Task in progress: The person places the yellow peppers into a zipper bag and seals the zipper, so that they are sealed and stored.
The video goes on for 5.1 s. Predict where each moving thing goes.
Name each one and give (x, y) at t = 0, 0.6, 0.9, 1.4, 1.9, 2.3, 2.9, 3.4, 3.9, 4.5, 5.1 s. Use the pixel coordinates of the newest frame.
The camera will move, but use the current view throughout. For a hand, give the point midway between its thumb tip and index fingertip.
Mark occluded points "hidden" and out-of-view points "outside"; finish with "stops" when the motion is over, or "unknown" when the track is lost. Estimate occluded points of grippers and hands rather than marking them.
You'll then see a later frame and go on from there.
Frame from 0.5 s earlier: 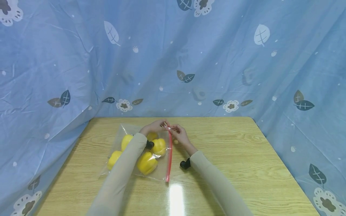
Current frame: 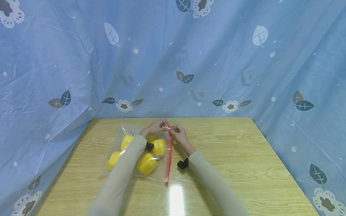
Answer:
right hand: (170, 129) (171, 130) (170, 135) (171, 139) (170, 143) (170, 145) (169, 148) (169, 151) (169, 157) (169, 160) (169, 160)

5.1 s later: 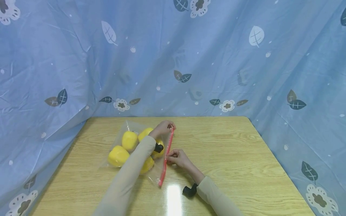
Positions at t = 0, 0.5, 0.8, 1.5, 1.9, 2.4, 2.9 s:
left hand: (173, 129) (172, 128) (171, 127) (170, 124) stops
right hand: (166, 159) (165, 164) (164, 166) (164, 174) (164, 176) (171, 173) (174, 171)

